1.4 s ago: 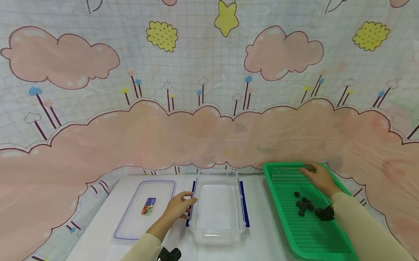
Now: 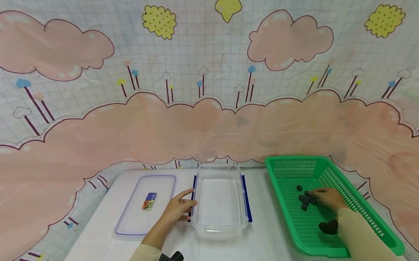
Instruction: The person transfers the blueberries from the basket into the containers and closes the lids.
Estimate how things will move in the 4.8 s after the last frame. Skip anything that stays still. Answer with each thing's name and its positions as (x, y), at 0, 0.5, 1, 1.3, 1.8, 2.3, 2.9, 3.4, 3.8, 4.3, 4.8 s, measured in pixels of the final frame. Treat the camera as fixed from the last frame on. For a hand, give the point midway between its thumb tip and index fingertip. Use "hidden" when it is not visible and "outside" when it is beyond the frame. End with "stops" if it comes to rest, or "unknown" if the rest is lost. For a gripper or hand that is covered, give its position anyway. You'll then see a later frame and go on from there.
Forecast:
dark blueberry: (314, 202) (314, 202) (314, 201) (314, 200) (315, 194) (309, 190) (300, 186) (286, 182) (281, 182) (278, 183) (273, 182)
right hand: (306, 192) (307, 194) (308, 194) (310, 193) (309, 188) (304, 186) (298, 182) (282, 181) (276, 181) (274, 180) (269, 179)

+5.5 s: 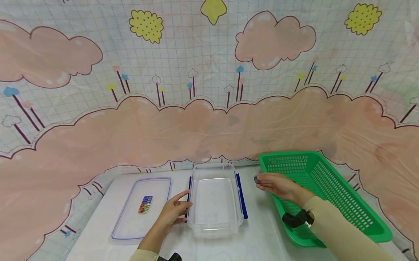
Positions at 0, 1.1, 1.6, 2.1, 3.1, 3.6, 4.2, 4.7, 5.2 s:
dark blueberry: (257, 180) (244, 184) (234, 187) (230, 187) (216, 187) (213, 189) (210, 190) (207, 193) (198, 195)
right hand: (252, 178) (239, 182) (229, 185) (226, 186) (212, 186) (206, 187) (204, 188) stops

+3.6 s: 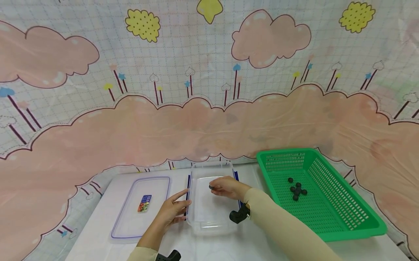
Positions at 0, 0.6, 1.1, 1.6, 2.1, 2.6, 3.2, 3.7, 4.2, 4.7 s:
dark blueberry: (211, 187) (208, 188) (206, 191) (196, 193) stops
right hand: (205, 186) (203, 187) (200, 190) (201, 188) (226, 156) (279, 146) (298, 172) (295, 181) (294, 184) (294, 184)

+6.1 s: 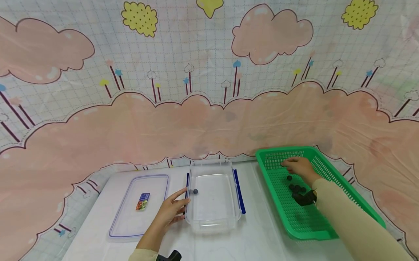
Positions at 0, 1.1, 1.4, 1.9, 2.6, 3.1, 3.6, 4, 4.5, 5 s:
dark blueberry: (283, 165) (255, 165) (249, 167) (241, 169) (228, 173) (220, 173) (214, 171) (210, 170) (209, 177) (207, 183)
right hand: (278, 162) (251, 162) (244, 165) (236, 167) (223, 171) (215, 171) (209, 170) (206, 169) (203, 176) (203, 182)

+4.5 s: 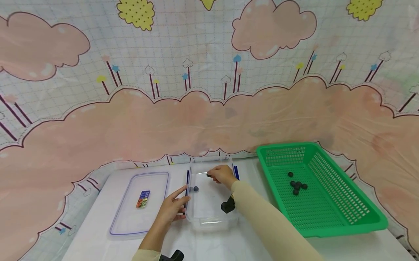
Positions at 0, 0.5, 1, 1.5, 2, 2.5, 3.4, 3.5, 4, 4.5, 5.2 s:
dark blueberry: (209, 175) (208, 180) (207, 183) (199, 195) stops
right hand: (204, 174) (203, 180) (202, 182) (203, 182) (202, 180) (231, 141) (290, 166) (290, 168) (288, 171) (287, 174) (286, 176)

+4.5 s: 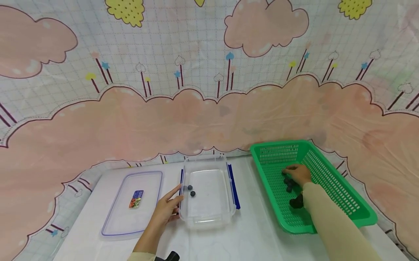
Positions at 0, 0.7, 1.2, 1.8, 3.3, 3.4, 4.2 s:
dark blueberry: (284, 173) (283, 174) (284, 173) (286, 169) (263, 160) (262, 160) (255, 158)
right hand: (280, 171) (279, 173) (280, 172) (281, 168) (258, 159) (257, 158) (251, 158)

